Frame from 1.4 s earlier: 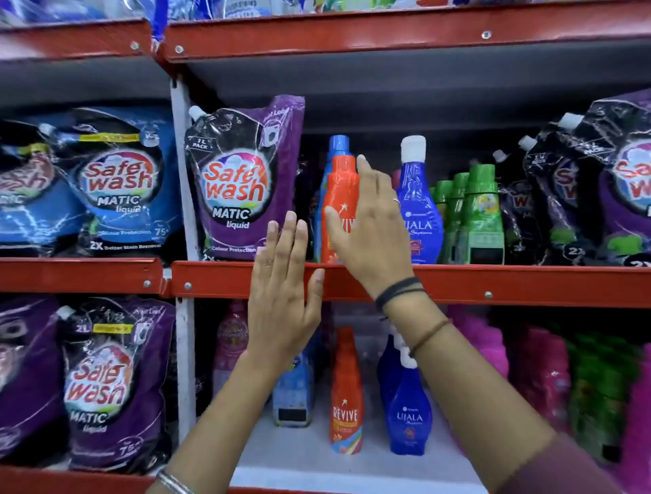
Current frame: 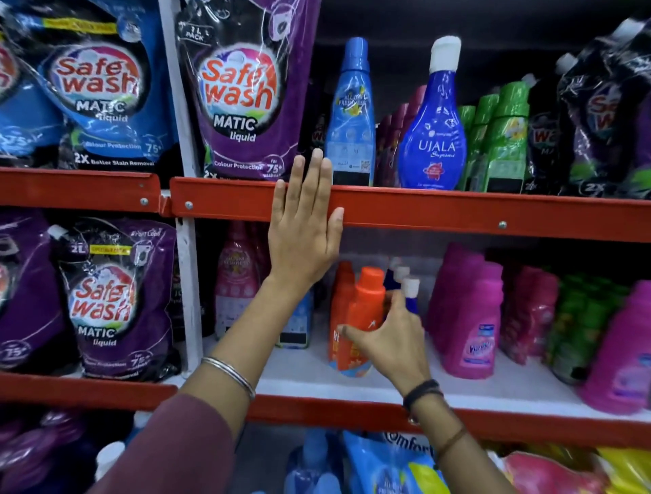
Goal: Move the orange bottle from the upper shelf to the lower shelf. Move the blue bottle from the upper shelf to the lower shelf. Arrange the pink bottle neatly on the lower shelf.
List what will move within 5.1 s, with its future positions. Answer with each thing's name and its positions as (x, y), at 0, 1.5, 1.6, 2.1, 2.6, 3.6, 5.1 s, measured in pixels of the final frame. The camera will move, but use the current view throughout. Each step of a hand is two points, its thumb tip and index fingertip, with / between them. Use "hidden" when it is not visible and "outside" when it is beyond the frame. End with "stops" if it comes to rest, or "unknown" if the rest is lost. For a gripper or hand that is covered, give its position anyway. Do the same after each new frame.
orange Revive bottle: (360, 323) (347, 350) stops
blue Ujala bottle with white cap: (434, 127) (434, 127) (433, 124) (488, 108) (525, 221) (413, 344) (416, 347)
pink Vanish bottle: (624, 351) (624, 351) (624, 351) (624, 351) (624, 351) (624, 351) (588, 332)
left hand: (335, 204)/(320, 159) (334, 202)/(320, 155) (335, 203)/(320, 156) (337, 204)/(319, 156) (385, 208)/(373, 161) (387, 209)/(377, 164) (389, 206)/(378, 162)
right hand: (336, 326)/(374, 304) (397, 142)/(473, 112) (394, 149)/(467, 121) (430, 137)/(514, 110) (456, 246)/(523, 211) (388, 364)/(428, 337) (556, 324)/(602, 323)

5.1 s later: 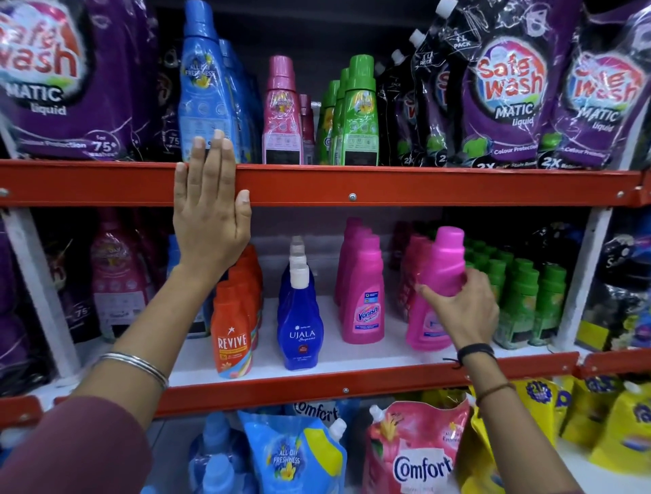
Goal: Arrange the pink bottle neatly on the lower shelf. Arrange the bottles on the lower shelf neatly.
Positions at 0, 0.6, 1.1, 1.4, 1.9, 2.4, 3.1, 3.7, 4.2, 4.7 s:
pink Vanish bottle: (437, 289) (365, 304) (366, 307) (373, 307) stops
left hand: (239, 183)/(219, 137) (241, 184)/(221, 138) (266, 214)/(249, 169) (361, 312)/(352, 287) (360, 318)/(354, 299) (361, 318)/(358, 297) (276, 326)/(292, 306) (259, 337)/(270, 306) (187, 330)/(209, 307) (194, 328)/(212, 306)
right hand: (418, 285)/(455, 280) (350, 296)/(392, 289) (369, 284)/(395, 292) (422, 304)/(407, 301) (432, 315)/(394, 315) (430, 316)/(395, 317) (343, 315)/(317, 313) (325, 336)/(312, 324) (250, 325)/(232, 326) (259, 328)/(241, 327)

